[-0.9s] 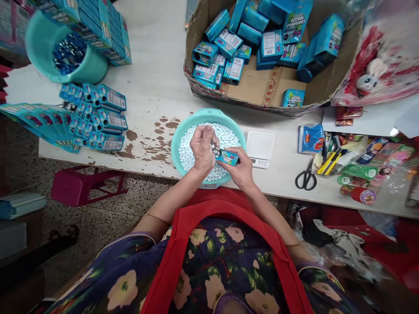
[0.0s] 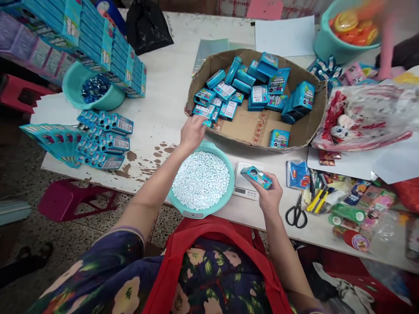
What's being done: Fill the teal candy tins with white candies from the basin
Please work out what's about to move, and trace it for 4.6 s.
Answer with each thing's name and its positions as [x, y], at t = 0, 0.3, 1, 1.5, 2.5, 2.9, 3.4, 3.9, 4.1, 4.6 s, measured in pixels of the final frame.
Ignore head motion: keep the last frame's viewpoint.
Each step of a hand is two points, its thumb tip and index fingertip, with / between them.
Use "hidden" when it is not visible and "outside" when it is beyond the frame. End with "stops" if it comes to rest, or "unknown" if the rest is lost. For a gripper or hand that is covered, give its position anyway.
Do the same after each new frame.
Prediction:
teal candy tin: [257, 178] [259, 173] [253, 176] [253, 176] [253, 176] [255, 181] [218, 188] [220, 187] [249, 186] [251, 180]
teal candy tin: [204, 111] [205, 111] [197, 154] [195, 170] [256, 234] stops
left hand: [211, 130]/[215, 124] [219, 129]/[219, 125] [202, 164]/[193, 155] [201, 176]/[194, 167] [211, 167]/[211, 174] [212, 160]/[215, 172] [206, 166]/[211, 177] [198, 159]/[206, 166] [212, 176]/[210, 172] [180, 112]/[162, 95]
right hand: [258, 185]/[268, 177] [260, 181]/[268, 174] [249, 177]/[266, 166] [256, 181]/[255, 167] [271, 198]/[291, 188] [255, 186]/[264, 178] [222, 193]/[226, 185] [223, 192]/[229, 183] [252, 190]/[264, 182] [253, 187]/[273, 175]

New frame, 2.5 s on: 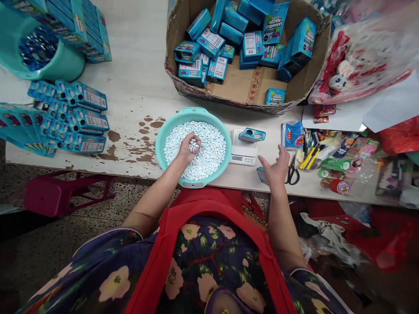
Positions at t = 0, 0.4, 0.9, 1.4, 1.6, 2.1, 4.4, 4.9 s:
teal candy tin: [252, 135] [252, 140] [214, 151] [216, 149] [246, 147] [247, 144] [98, 137] [101, 136]
left hand: [204, 134]/[204, 143] [204, 121]/[209, 136] [197, 120]/[205, 137] [187, 116]/[197, 128] [206, 143]/[203, 139] [154, 64]/[125, 39] [121, 117]/[93, 110] [212, 133]/[207, 124]
right hand: [267, 160]/[286, 147] [253, 146]/[261, 137] [219, 157]/[222, 148] [220, 155]/[225, 146] [250, 150]/[260, 142] [250, 150]/[269, 136] unknown

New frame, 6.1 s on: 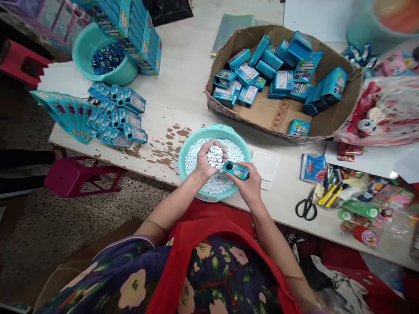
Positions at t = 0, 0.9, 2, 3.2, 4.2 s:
teal candy tin: [236, 171] [230, 165] [230, 169] [230, 179] [233, 178]
left hand: [222, 143]/[227, 151] [231, 140]/[228, 144] [230, 142]/[233, 149] [226, 157]/[225, 164] [231, 153]/[229, 162]
right hand: [236, 176]/[244, 168] [230, 170]/[234, 162] [228, 173]/[234, 165] [230, 183]/[235, 176] [230, 184]/[236, 176]

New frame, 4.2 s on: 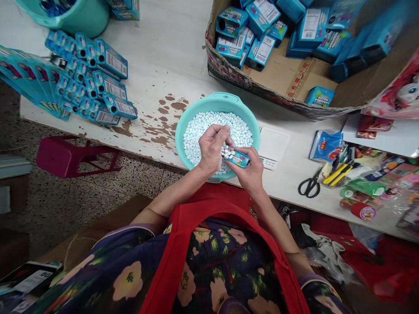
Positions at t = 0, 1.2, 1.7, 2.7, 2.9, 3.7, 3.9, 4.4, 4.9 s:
teal candy tin: [238, 158] [233, 157] [239, 158] [255, 160] [288, 149] [286, 139] stops
teal candy tin: [232, 23] [232, 23] [232, 23] [232, 23] [232, 23] outside [261, 155] [287, 176] [300, 174]
left hand: [237, 128]/[234, 139] [237, 129]/[234, 138] [224, 119]/[224, 131] [230, 128]/[231, 132] [236, 124]/[236, 117] [265, 37]/[263, 1] [252, 164]/[269, 147] [225, 146]/[220, 139] [232, 145]/[232, 139]
right hand: [234, 164]/[241, 156] [231, 162]/[237, 154] [237, 166]/[246, 155] [259, 170]/[269, 157] [289, 156]/[301, 150] [327, 173]/[339, 168] [268, 182]/[284, 163] [289, 180]/[301, 183] [288, 157]/[307, 154]

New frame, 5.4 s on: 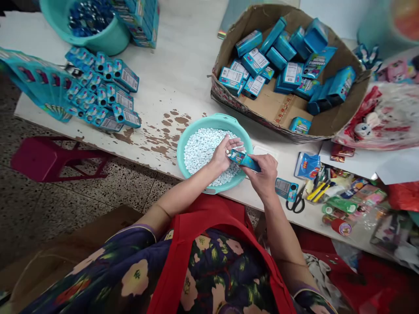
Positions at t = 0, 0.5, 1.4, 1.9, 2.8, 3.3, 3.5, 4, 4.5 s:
teal candy tin: [244, 160] [244, 159] [274, 161] [273, 158] [272, 157] [261, 157] [257, 153] [219, 123] [150, 97]
left hand: [235, 136]/[247, 143] [233, 142]/[239, 145] [232, 147]/[230, 143] [236, 146]/[233, 143] [271, 141]/[275, 146] [251, 140]/[261, 144] [247, 140]/[256, 143] [230, 136]/[225, 119] [166, 98]/[145, 89]
right hand: [254, 169]/[258, 161] [253, 168]/[258, 161] [280, 170]/[288, 168] [300, 193]/[308, 192] [279, 167]/[288, 162] [268, 163]/[274, 156] [263, 161]/[270, 154] [262, 158]/[276, 141] [298, 192]/[308, 198]

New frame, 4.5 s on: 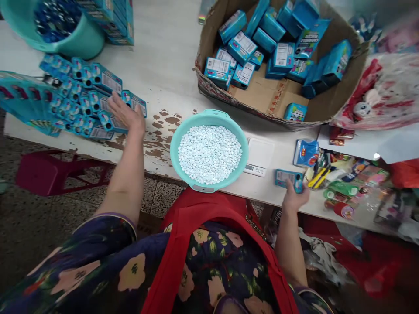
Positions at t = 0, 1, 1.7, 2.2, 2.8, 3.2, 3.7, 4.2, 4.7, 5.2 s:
teal candy tin: [289, 181] [226, 164] [223, 162] [222, 159] [221, 156] [222, 156] [229, 156] [240, 165] [223, 164] [224, 160]
left hand: [150, 102]/[128, 95] [220, 141]/[220, 146] [224, 134]/[221, 139] [222, 133]/[220, 144] [225, 128]/[227, 144] [223, 128]/[230, 143] [219, 125]/[229, 131] [229, 152]/[226, 152] [220, 143]/[218, 146] [226, 137]/[221, 144]
right hand: [297, 182]/[309, 187] [229, 171]/[235, 163] [222, 169]/[231, 160] [220, 168]/[229, 158] [221, 164]/[228, 157] [222, 162]/[229, 154] [229, 165]/[237, 154] [243, 170]/[252, 162] [225, 171]/[229, 163] [225, 170]/[231, 161]

